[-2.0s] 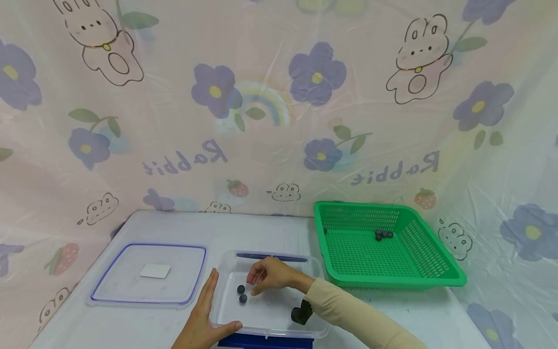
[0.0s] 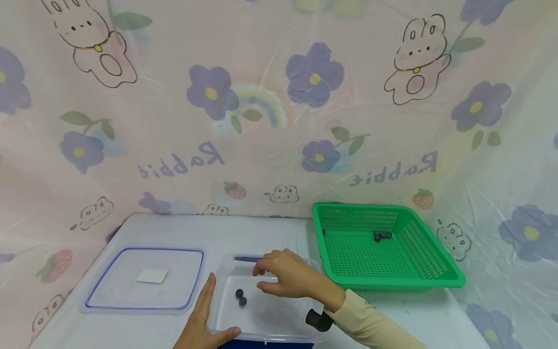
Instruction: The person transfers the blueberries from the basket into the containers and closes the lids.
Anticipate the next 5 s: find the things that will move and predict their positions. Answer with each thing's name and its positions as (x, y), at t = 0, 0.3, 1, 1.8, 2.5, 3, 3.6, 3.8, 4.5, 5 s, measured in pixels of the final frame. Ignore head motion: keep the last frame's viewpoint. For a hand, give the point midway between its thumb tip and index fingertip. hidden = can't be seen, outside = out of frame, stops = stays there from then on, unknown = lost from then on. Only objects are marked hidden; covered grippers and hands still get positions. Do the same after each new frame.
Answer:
right hand: (257, 285) (261, 280) (288, 242) (326, 210) (333, 208) (333, 213) (332, 224) (330, 227) (327, 233) (326, 233)

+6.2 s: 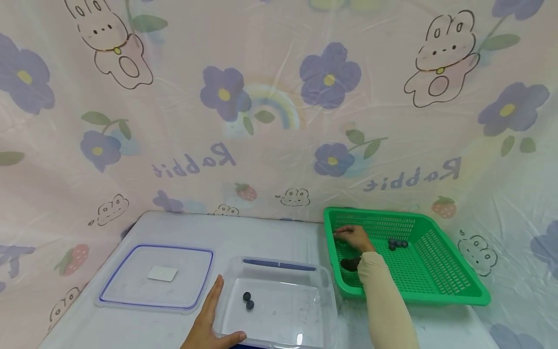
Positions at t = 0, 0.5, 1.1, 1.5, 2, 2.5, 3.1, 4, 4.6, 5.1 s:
dark blueberry: (336, 235) (337, 229) (344, 224) (347, 219) (348, 216) (349, 215) (345, 215) (308, 229) (275, 252) (257, 262)
right hand: (340, 234) (342, 229) (349, 224) (352, 219) (354, 216) (354, 216) (349, 216) (313, 231) (279, 254) (260, 264)

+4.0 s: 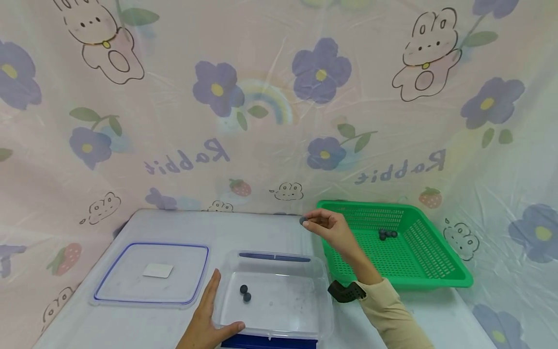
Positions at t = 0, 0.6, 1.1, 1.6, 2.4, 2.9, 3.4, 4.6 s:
dark blueberry: (303, 221) (271, 243) (254, 254) (241, 268) (233, 286) (235, 289) stops
right hand: (308, 223) (275, 246) (257, 257) (244, 271) (235, 289) (237, 292) stops

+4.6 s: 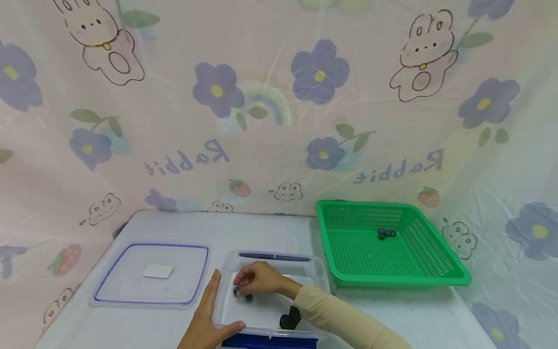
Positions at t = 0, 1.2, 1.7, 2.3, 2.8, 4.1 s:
right hand: (238, 293) (241, 270) (254, 259) (275, 247) (306, 229) (380, 197)

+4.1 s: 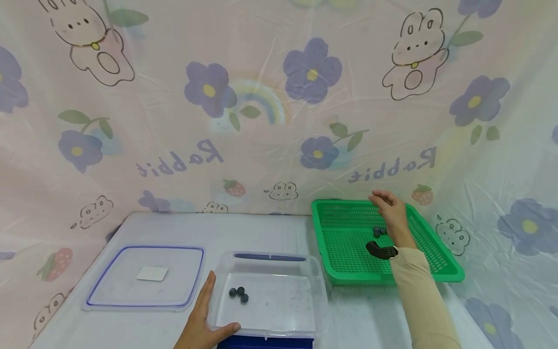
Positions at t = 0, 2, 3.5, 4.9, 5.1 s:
dark blueberry: (377, 235) (377, 235) (372, 233) (379, 220) (382, 219)
right hand: (375, 195) (389, 236) (387, 239) (389, 220) (391, 218)

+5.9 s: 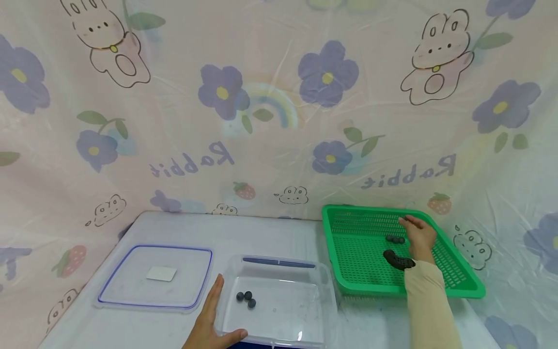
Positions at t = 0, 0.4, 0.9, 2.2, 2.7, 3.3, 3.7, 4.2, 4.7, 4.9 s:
dark blueberry: (400, 220) (399, 216) (393, 214) (320, 233) (285, 248) (263, 260) (248, 271) (240, 285) stops
right hand: (409, 217) (405, 214) (398, 214) (323, 236) (287, 251) (265, 263) (250, 273) (242, 288) (241, 292) (242, 293)

